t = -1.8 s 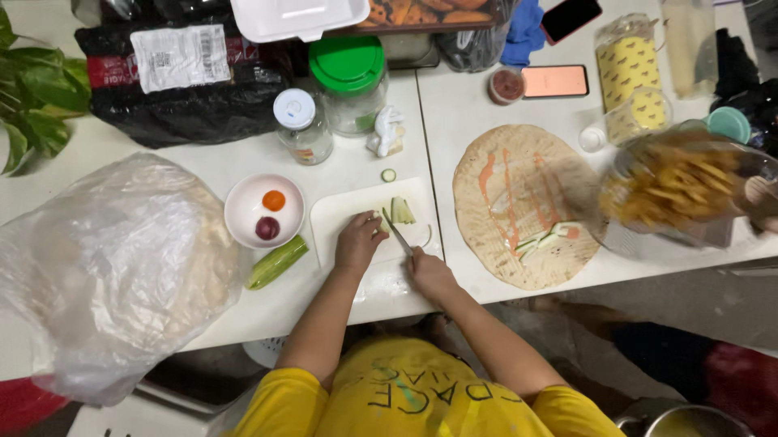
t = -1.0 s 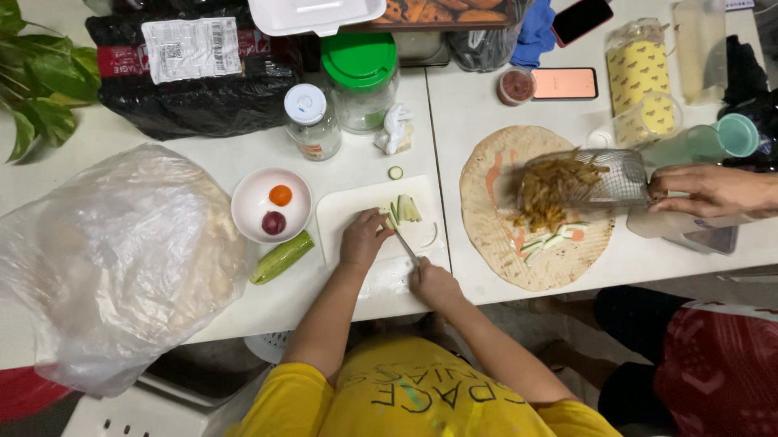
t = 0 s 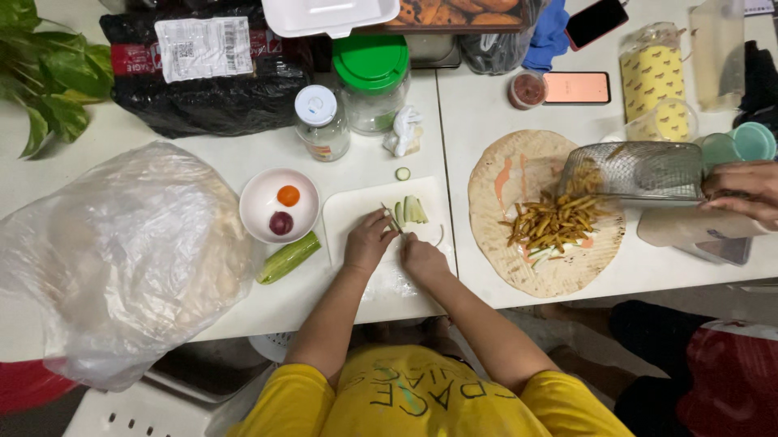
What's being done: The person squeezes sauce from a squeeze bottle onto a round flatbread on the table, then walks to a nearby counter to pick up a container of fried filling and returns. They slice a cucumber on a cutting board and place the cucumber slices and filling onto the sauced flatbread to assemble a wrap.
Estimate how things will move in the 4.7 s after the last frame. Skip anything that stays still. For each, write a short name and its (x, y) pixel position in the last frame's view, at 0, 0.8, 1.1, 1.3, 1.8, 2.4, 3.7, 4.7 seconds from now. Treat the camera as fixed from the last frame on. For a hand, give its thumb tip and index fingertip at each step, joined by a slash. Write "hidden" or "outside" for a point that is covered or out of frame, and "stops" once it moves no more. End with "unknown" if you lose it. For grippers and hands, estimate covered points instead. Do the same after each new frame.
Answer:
kitchen knife: (400, 231) (409, 241) (407, 239) (402, 234) (417, 264) (424, 244) (514, 289) (592, 316)
bunch of thin cucumber strips: (411, 210) (411, 210) (411, 210) (411, 210) (411, 210) (408, 214) (420, 227) (536, 239)
left hand: (396, 232)/(391, 216) (399, 233)/(390, 216) (401, 234)/(392, 217) (400, 234)/(393, 217) (392, 234)/(389, 208) (417, 224)/(387, 206) (398, 216)/(401, 212) (499, 238)/(502, 224)
right hand: (405, 250)/(412, 244) (414, 261)/(422, 261) (411, 257)/(420, 256) (405, 250)/(413, 250) (424, 283)/(430, 284) (430, 257)/(427, 254) (512, 299)/(507, 292) (586, 318)/(581, 328)

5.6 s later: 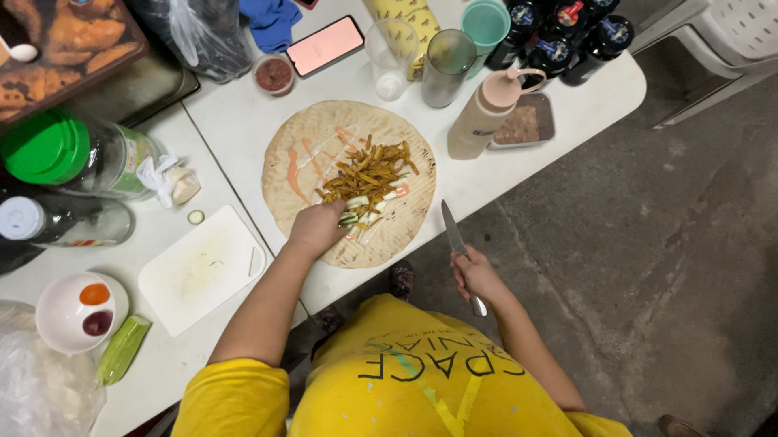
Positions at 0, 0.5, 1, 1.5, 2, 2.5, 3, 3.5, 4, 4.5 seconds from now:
kitchen knife: (458, 248) (461, 246) (462, 248) (468, 254) (475, 251) (484, 254) (484, 253) (485, 253) (482, 253) (479, 258)
bunch of thin cucumber strips: (350, 212) (350, 208) (352, 208) (367, 201) (374, 188) (378, 175) (377, 177) (376, 187) stops
left hand: (345, 229)/(339, 215) (349, 221)/(339, 214) (351, 203)/(343, 197) (373, 194)/(359, 185) (381, 186)/(369, 174) (390, 162)/(379, 157) (379, 151)/(386, 144) (385, 174)/(367, 168) (382, 166)/(364, 164) (370, 188)/(353, 176)
right hand: (454, 255)/(455, 265) (456, 254)/(458, 264) (457, 255)/(459, 265) (463, 260)/(463, 270) (470, 256)/(469, 268) (478, 259)/(477, 270) (478, 258)/(477, 269) (480, 258)/(478, 268) (478, 258)/(477, 269) (474, 263)/(473, 273)

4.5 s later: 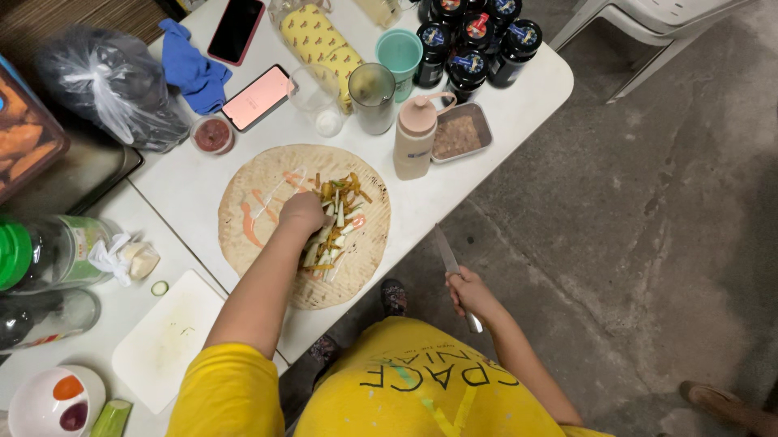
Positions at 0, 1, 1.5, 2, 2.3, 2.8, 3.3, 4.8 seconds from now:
kitchen knife: (452, 267) (442, 265) (371, 268) (304, 317) (288, 327) (236, 325) (246, 317) (277, 313)
cucumber with tapered end: (111, 420) (111, 420) (111, 420) (133, 406) (149, 412) (190, 330) (196, 332) (129, 298)
left hand: (333, 221)/(315, 213) (319, 230)/(310, 219) (210, 312)/(209, 289) (154, 413)/(129, 415) (178, 413)/(151, 411) (224, 333)/(197, 325) (230, 333)/(205, 325) (226, 317)/(211, 297)
right hand: (449, 273)/(450, 283) (439, 273)/(441, 282) (374, 279)/(381, 287) (308, 330)/(313, 331) (294, 340)/(299, 337) (245, 336)/(259, 325) (255, 325)/(264, 315) (285, 329)/(295, 321)

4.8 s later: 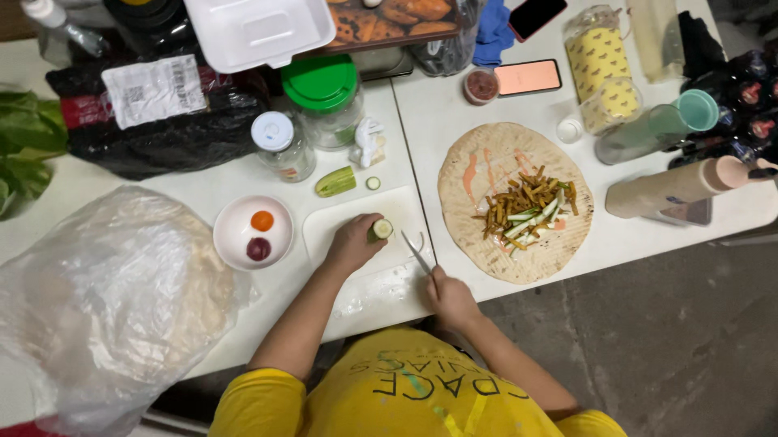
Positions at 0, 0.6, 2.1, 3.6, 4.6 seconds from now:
kitchen knife: (423, 263) (396, 245) (388, 239) (377, 241) (379, 245)
short cucumber piece: (382, 229) (376, 228) (356, 228) (360, 235) (361, 235)
left hand: (384, 243)/(379, 218) (379, 237)/(371, 226) (363, 239)/(351, 220) (367, 248)/(362, 232) (366, 246)/(359, 229)
right hand: (427, 282)/(433, 280) (405, 264)/(415, 262) (393, 255)/(404, 253) (388, 258)/(397, 257) (387, 261)/(396, 258)

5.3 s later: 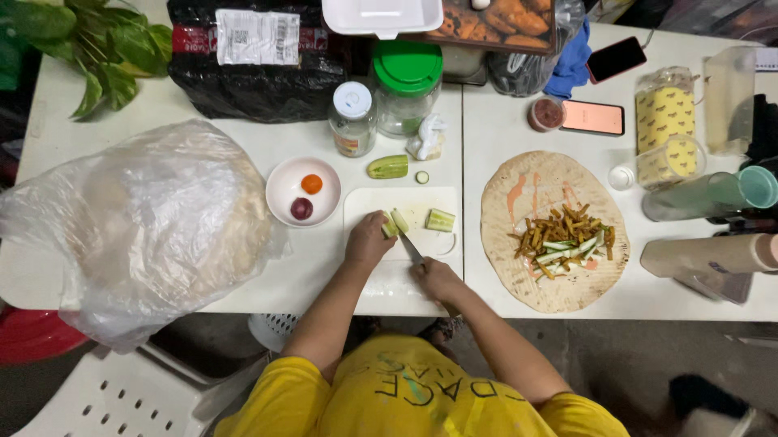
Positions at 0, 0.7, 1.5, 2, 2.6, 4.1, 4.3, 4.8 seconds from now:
kitchen knife: (415, 255) (400, 233) (408, 242) (398, 235) (413, 245) (401, 240) (399, 238) (407, 249)
right hand: (415, 267)/(421, 271) (402, 248)/(411, 248) (408, 261)/(418, 263) (406, 253)/(410, 250) (416, 260)/(416, 265) (405, 258)/(411, 258) (404, 255)/(411, 256) (412, 268)/(419, 268)

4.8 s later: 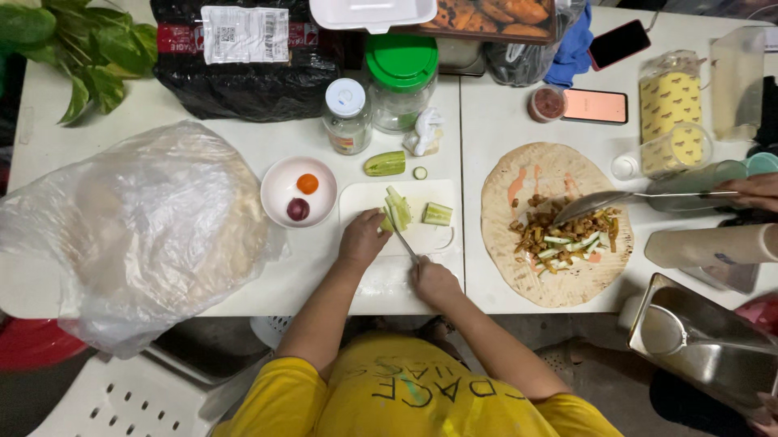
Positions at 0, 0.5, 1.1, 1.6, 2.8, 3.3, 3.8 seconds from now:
kitchen knife: (407, 245) (398, 233) (409, 248) (394, 233) stops
right hand: (413, 264)/(419, 264) (401, 249)/(410, 251) (413, 264)/(416, 268) (398, 248)/(405, 245) stops

